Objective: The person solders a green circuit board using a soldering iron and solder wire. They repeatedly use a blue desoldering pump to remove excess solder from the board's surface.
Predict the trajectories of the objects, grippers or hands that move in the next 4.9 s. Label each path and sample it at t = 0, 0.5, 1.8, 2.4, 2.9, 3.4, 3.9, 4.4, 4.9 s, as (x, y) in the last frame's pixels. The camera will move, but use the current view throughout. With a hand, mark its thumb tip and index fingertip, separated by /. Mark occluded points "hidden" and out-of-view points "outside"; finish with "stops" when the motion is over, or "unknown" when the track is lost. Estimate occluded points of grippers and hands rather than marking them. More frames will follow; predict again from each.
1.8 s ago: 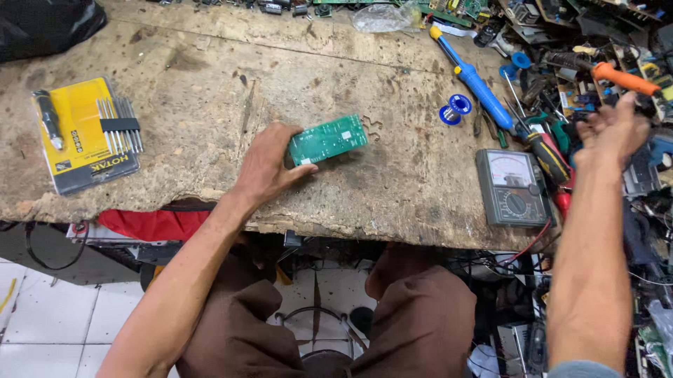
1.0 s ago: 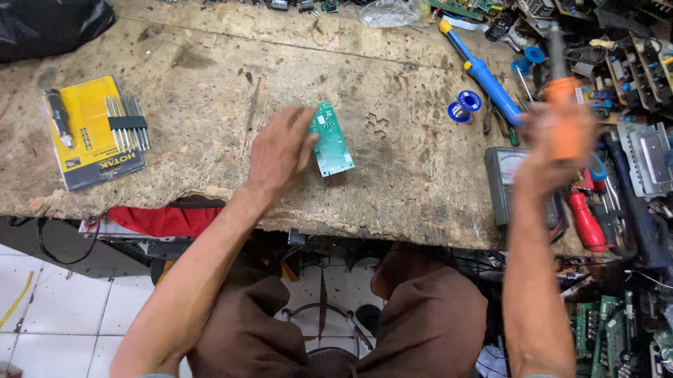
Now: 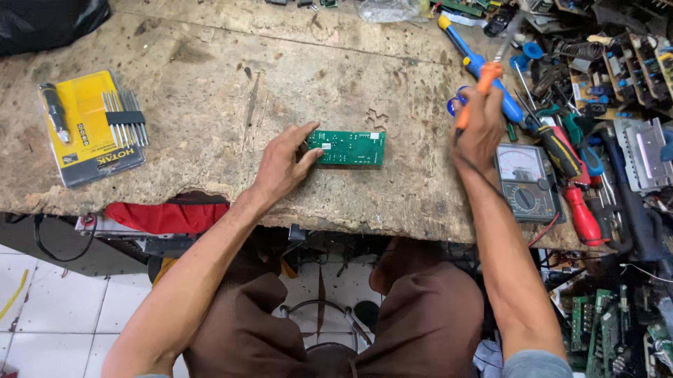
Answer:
orange-handled soldering iron: (491, 71) (483, 75) (385, 132) (380, 137) (387, 134) (417, 170) (407, 170) stops
blue solder wire spool: (457, 102) (444, 110) (343, 162) (335, 164) (316, 163) (304, 148) stops
left hand: (318, 153)/(316, 126) (319, 151)/(312, 118) (357, 176)/(353, 160) (348, 177)/(348, 161) (325, 174)/(331, 167) (318, 147)/(311, 134) stops
right hand: (458, 98)/(464, 89) (447, 114)/(458, 93) (372, 173)/(376, 168) (368, 183)/(379, 173) (381, 167)/(387, 167) (442, 173)/(431, 166) (427, 177)/(420, 167) (422, 178)/(416, 166) (420, 179)/(415, 166)

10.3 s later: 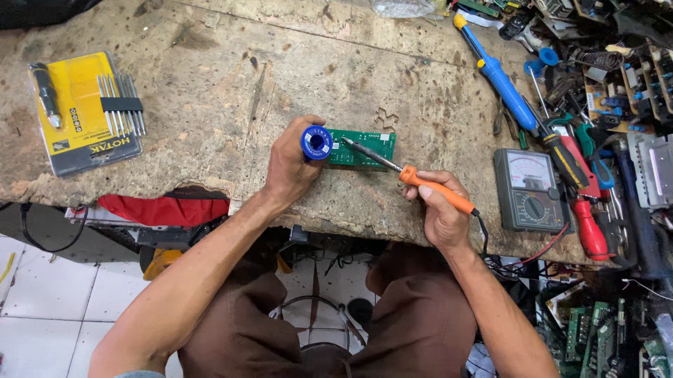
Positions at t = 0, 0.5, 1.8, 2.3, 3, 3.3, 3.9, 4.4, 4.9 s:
orange-handled soldering iron: (409, 174) (453, 159) (494, 131) (619, 168) (414, 172) (473, 160) (418, 173) stops
blue solder wire spool: (317, 143) (283, 118) (278, 124) stops
blue and yellow desoldering pump: (493, 70) (493, 70) (415, 108) (368, 219) (369, 245) (312, 166) (269, 128) (278, 129) (272, 130)
left hand: (325, 144)/(321, 136) (304, 119)/(285, 110) (362, 159)/(362, 133) (365, 235)/(383, 207) (353, 241)/(379, 214) (340, 205)/(322, 144) (272, 158)/(268, 101) (286, 159)/(279, 105) (280, 162)/(273, 102)
right hand: (423, 191)/(420, 175) (467, 176)/(467, 154) (450, 176)/(486, 141) (634, 241)/(631, 196) (430, 230)/(423, 184) (511, 175)/(493, 164) (440, 179)/(430, 169) (434, 180)/(426, 169) (432, 181)/(425, 168)

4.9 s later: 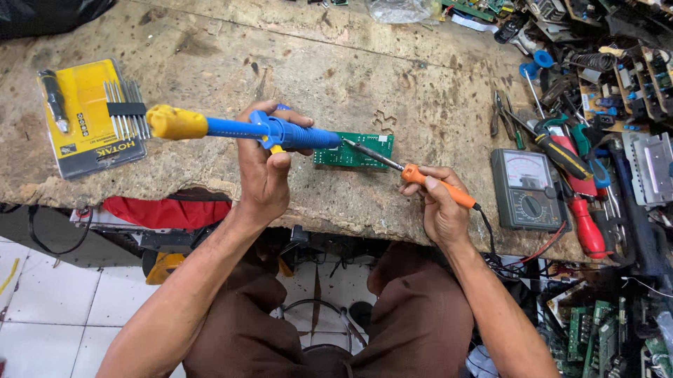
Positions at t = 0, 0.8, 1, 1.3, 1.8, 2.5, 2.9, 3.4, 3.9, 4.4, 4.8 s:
orange-handled soldering iron: (411, 173) (411, 174) (410, 173) (410, 173) (411, 173) (410, 174) (421, 174) (523, 167) (416, 183) (423, 167) (414, 169)
blue and yellow desoldering pump: (273, 132) (275, 131) (276, 131) (276, 131) (279, 131) (285, 132) (283, 131) (359, 221) (379, 240) (267, 137) (267, 124)
left hand: (282, 162)/(274, 105) (282, 159)/(272, 103) (283, 160)/(274, 103) (284, 158)/(273, 104) (286, 157)/(274, 105) (297, 158)/(281, 107) (297, 153)/(286, 108) (359, 232)/(362, 217) (369, 238)/(388, 223) (272, 172)/(269, 112) (272, 146)/(266, 99)
right hand: (429, 181)/(423, 169) (430, 180)/(424, 169) (430, 180)/(423, 169) (430, 180)/(423, 168) (430, 180)/(423, 168) (428, 179)/(422, 169) (444, 181)/(433, 170) (571, 212)/(545, 175) (444, 225)/(428, 189) (445, 172)/(436, 163) (436, 174)/(427, 164)

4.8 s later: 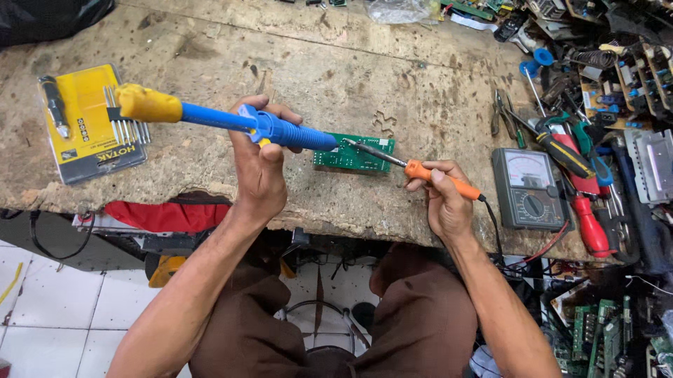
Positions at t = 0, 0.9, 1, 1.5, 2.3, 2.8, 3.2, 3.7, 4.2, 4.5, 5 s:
orange-handled soldering iron: (414, 169) (413, 168) (413, 168) (413, 168) (413, 168) (413, 169) (421, 175) (522, 161) (418, 178) (411, 124) (388, 138)
blue and yellow desoldering pump: (265, 127) (265, 125) (267, 125) (269, 124) (272, 123) (281, 125) (296, 135) (339, 198) (375, 244) (308, 165) (262, 136)
left hand: (270, 149)/(263, 101) (275, 147)/(266, 99) (275, 146)/(266, 97) (278, 145)/(268, 97) (283, 143)/(271, 95) (293, 147)/(276, 99) (318, 151)/(300, 111) (364, 225)/(362, 185) (366, 237)/(386, 219) (330, 181)/(317, 147) (270, 162)/(265, 111)
right hand: (436, 173)/(427, 164) (432, 174)/(425, 165) (432, 174)/(425, 164) (433, 173)/(426, 164) (433, 173)/(425, 164) (433, 174)/(425, 164) (442, 179)/(433, 172) (572, 200)/(543, 167) (437, 218)/(424, 186) (376, 168)/(407, 132) (378, 180)/(379, 149)

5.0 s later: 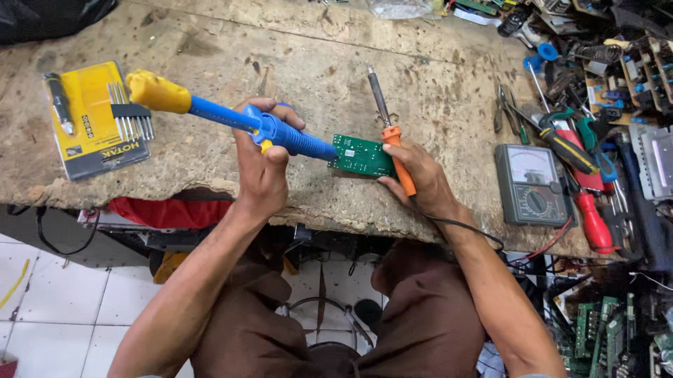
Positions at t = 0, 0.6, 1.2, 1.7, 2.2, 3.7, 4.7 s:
orange-handled soldering iron: (391, 134) (449, 142) (459, 163) (457, 168) (451, 171) (424, 184) (416, 197)
blue and yellow desoldering pump: (268, 130) (265, 125) (264, 118) (259, 120) (252, 125) (275, 129) (277, 129)
left hand: (276, 155)/(271, 105) (277, 144)/(269, 101) (277, 136)/(264, 92) (268, 139)/(261, 100) (265, 144)/(252, 97) (289, 146)/(274, 101) (292, 150)/(275, 103)
right hand: (381, 177)/(382, 146) (426, 177)/(444, 151) (477, 181)/(468, 170) (475, 184)/(465, 173) (473, 186)/(467, 170) (444, 200)/(435, 182) (422, 215)/(419, 201)

